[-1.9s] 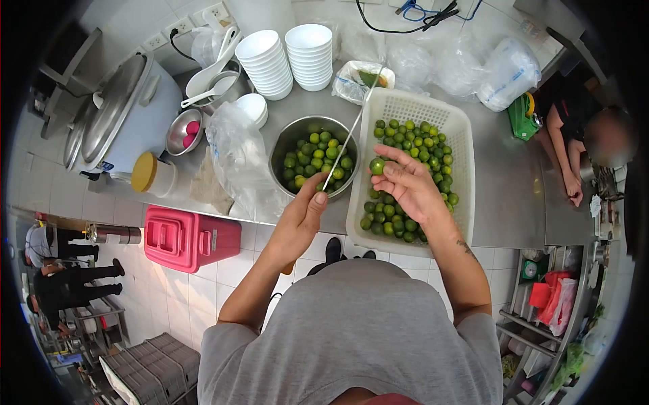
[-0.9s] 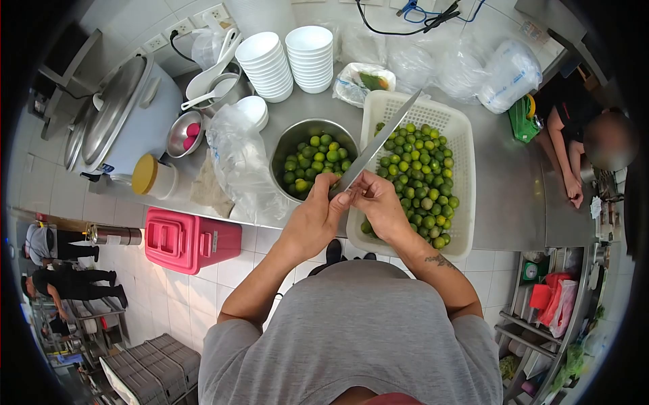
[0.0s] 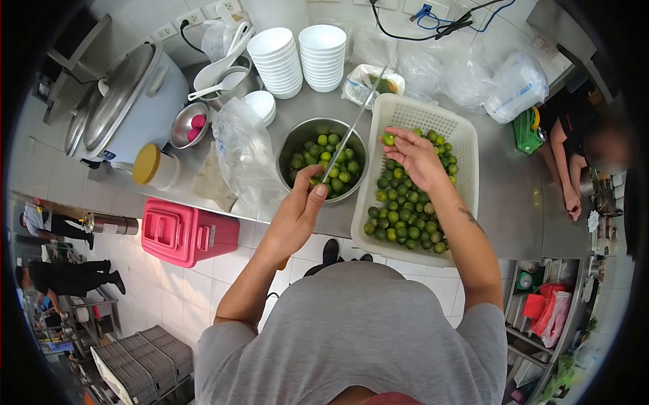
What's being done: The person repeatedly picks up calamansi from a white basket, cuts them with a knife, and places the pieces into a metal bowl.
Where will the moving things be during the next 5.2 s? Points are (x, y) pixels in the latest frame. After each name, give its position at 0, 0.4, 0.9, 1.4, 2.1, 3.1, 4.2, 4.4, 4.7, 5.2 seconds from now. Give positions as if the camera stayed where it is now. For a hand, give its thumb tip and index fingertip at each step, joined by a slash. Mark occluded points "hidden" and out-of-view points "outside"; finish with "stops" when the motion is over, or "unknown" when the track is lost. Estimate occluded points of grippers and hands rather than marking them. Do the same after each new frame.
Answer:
long kitchen knife: (342, 145) (382, 169) (367, 159) (340, 134) (301, 151) (296, 165) (306, 133) (329, 144) (341, 147) (357, 162)
green calamansi: (388, 139) (387, 152) (350, 172) hidden hidden hidden hidden hidden hidden hidden
green calamansi: hidden hidden hidden hidden hidden hidden hidden hidden (390, 143) (375, 160)
left hand: (324, 184)/(319, 171) (356, 206)/(348, 179) (346, 199)/(338, 168) (323, 168)/(317, 165) (296, 171)/(294, 158) (293, 185)/(296, 168) (294, 175)/(293, 158) (313, 178)/(312, 160) (320, 185)/(320, 165) (333, 199)/(329, 177)
right hand: (394, 139)/(387, 131) (391, 156)/(386, 145) (352, 176)/(348, 172) (326, 168)/(326, 163) (535, 92)/(498, 21) (527, 175)/(493, 99) (404, 101)/(408, 103) (391, 156)/(389, 148) (391, 142)/(382, 139) (383, 163)/(370, 146)

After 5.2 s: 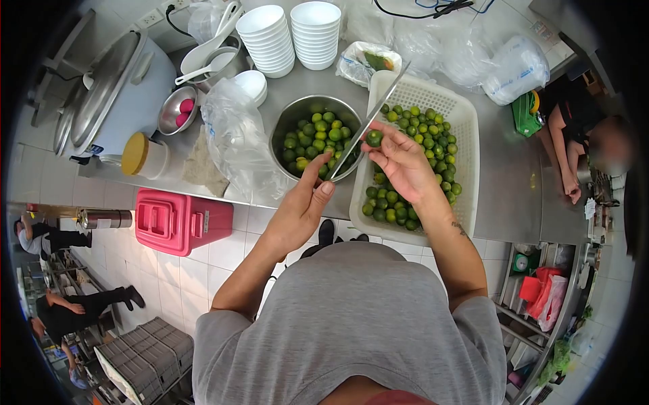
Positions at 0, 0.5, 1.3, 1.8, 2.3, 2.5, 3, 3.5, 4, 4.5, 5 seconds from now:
long kitchen knife: (356, 140) (358, 148) (315, 115) (326, 122) (362, 158) (363, 152) (356, 130) (338, 124) (363, 144) (361, 141) (338, 121)
green calamansi: (374, 138) (348, 143) hidden hidden hidden hidden hidden hidden hidden hidden hidden
green calamansi: hidden hidden hidden (385, 128) (372, 135) (359, 140) (343, 134) hidden hidden hidden hidden
green calamansi: hidden hidden hidden hidden hidden hidden hidden (380, 153) (382, 135) (346, 142) hidden
left hand: (332, 180)/(326, 157) (336, 187)/(325, 157) (305, 151)/(296, 142) (311, 163)/(305, 146) (343, 193)/(334, 164) (342, 187)/(333, 157) (337, 163)/(329, 145) (321, 160)/(310, 141) (340, 184)/(334, 158) (342, 184)/(329, 147) (322, 156)/(315, 150)
right hand: (384, 141)/(369, 123) (356, 147)/(353, 136) (398, 135)/(391, 129) (389, 132)/(381, 121) (378, 141)/(370, 128) (365, 148)/(359, 135) (350, 153)/(343, 146) (378, 157)/(376, 145) (391, 136)/(378, 126) (355, 148)/(346, 137) (364, 132)/(356, 122)

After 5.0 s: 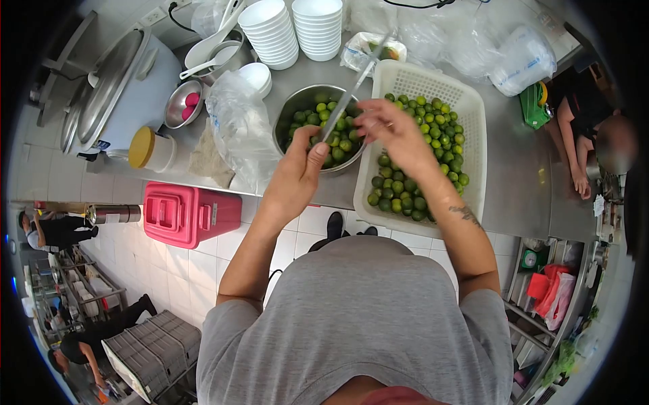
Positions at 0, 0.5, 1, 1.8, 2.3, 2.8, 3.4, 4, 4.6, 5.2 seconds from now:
long kitchen knife: (340, 108) (337, 110) (372, 146) (351, 110) (339, 109) (378, 141) (355, 109) (336, 103) (374, 135) (358, 117)
green calamansi: hidden (385, 143) (382, 127) hidden hidden hidden hidden hidden hidden hidden
green calamansi: hidden hidden hidden hidden hidden hidden hidden (395, 103) (382, 112) hidden
left hand: (323, 143)/(317, 138) (318, 149)/(312, 128) (350, 180)/(340, 150) (333, 143)/(327, 135) (320, 149)/(313, 128) (354, 178)/(346, 145) (335, 148)/(327, 139) (319, 139)/(313, 124) (351, 169)/(341, 144) (338, 159)/(327, 138)
right hand: (366, 119)/(359, 109) (384, 151)/(386, 141) (390, 130)/(383, 121) (365, 122)/(358, 121) (388, 117)/(383, 113) (390, 126)/(386, 116) (332, 152)/(336, 146) (395, 109)/(395, 97) (391, 114)/(383, 105) (345, 146)/(344, 141)

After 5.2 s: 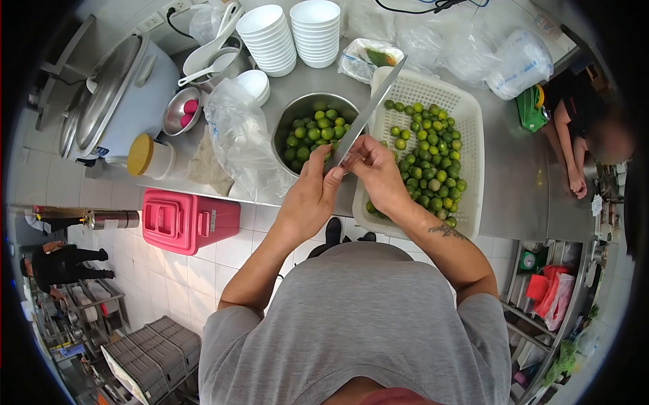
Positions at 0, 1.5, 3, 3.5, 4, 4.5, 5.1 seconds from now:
long kitchen knife: (357, 127) (379, 152) (371, 130) (385, 144) (370, 129) (348, 111) (366, 137)
left hand: (337, 169)/(326, 147) (360, 182)/(348, 155) (349, 167)/(340, 143) (364, 179)/(355, 145) (354, 164)/(346, 142) (327, 152)/(318, 136) (343, 174)/(336, 149)
right hand: (344, 155)/(343, 150) (397, 133)/(390, 122) (399, 133)/(392, 126) (400, 126)/(390, 115) (355, 150)/(349, 145) (399, 132)/(397, 126) (396, 139)/(386, 125)

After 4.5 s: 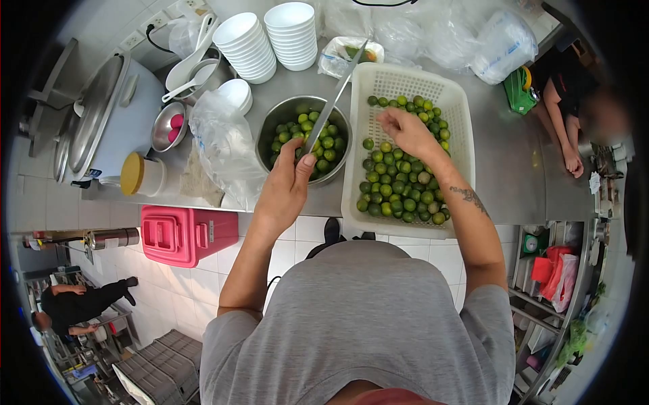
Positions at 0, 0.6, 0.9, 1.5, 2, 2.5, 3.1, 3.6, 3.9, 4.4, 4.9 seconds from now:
long kitchen knife: (326, 112) (345, 137) (361, 151) (352, 125) (318, 114) (345, 135) (362, 141) (358, 129) (328, 115) (328, 128) (359, 154)
green calamansi: hidden hidden hidden hidden (369, 143) (372, 126) (347, 146) hidden hidden hidden hidden
left hand: (307, 155)/(298, 140) (324, 176)/(316, 152) (340, 188)/(329, 158) (333, 166)/(322, 152) (303, 155)/(294, 136) (324, 177)/(315, 157) (344, 180)/(331, 148) (339, 164)/(330, 156) (313, 155)/(302, 148) (310, 170)/(305, 149) (341, 188)/(329, 161)
right hand: (382, 127)/(381, 122) (377, 135)/(366, 122) (371, 139)/(363, 124) (333, 164)/(331, 156) (367, 148)/(366, 135) (379, 127)/(368, 115) (354, 153)/(346, 141) (339, 160)/(330, 152) (374, 128)/(371, 120) (388, 130)/(374, 121) (377, 132)/(366, 126)

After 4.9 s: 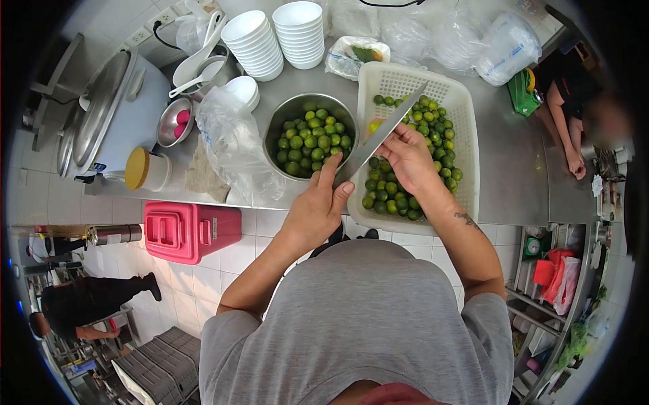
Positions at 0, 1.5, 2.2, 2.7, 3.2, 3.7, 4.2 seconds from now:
long kitchen knife: (366, 150) (366, 138) (370, 146) (397, 135) (385, 138) (347, 123) (324, 117)
green calamansi: hidden (389, 122) (371, 131) (397, 142) (371, 142) hidden hidden
left hand: (348, 183)/(337, 156) (348, 171)/(339, 149) (354, 177)/(342, 149) (373, 167)/(370, 149) (369, 173)/(359, 142) (330, 159)/(323, 148) (308, 161)/(302, 146)
right hand: (384, 129)/(374, 123) (396, 119)/(385, 109) (378, 135)/(367, 126) (400, 144)/(389, 134) (377, 146)/(375, 140) (371, 126)/(364, 115) (387, 110)/(385, 101)

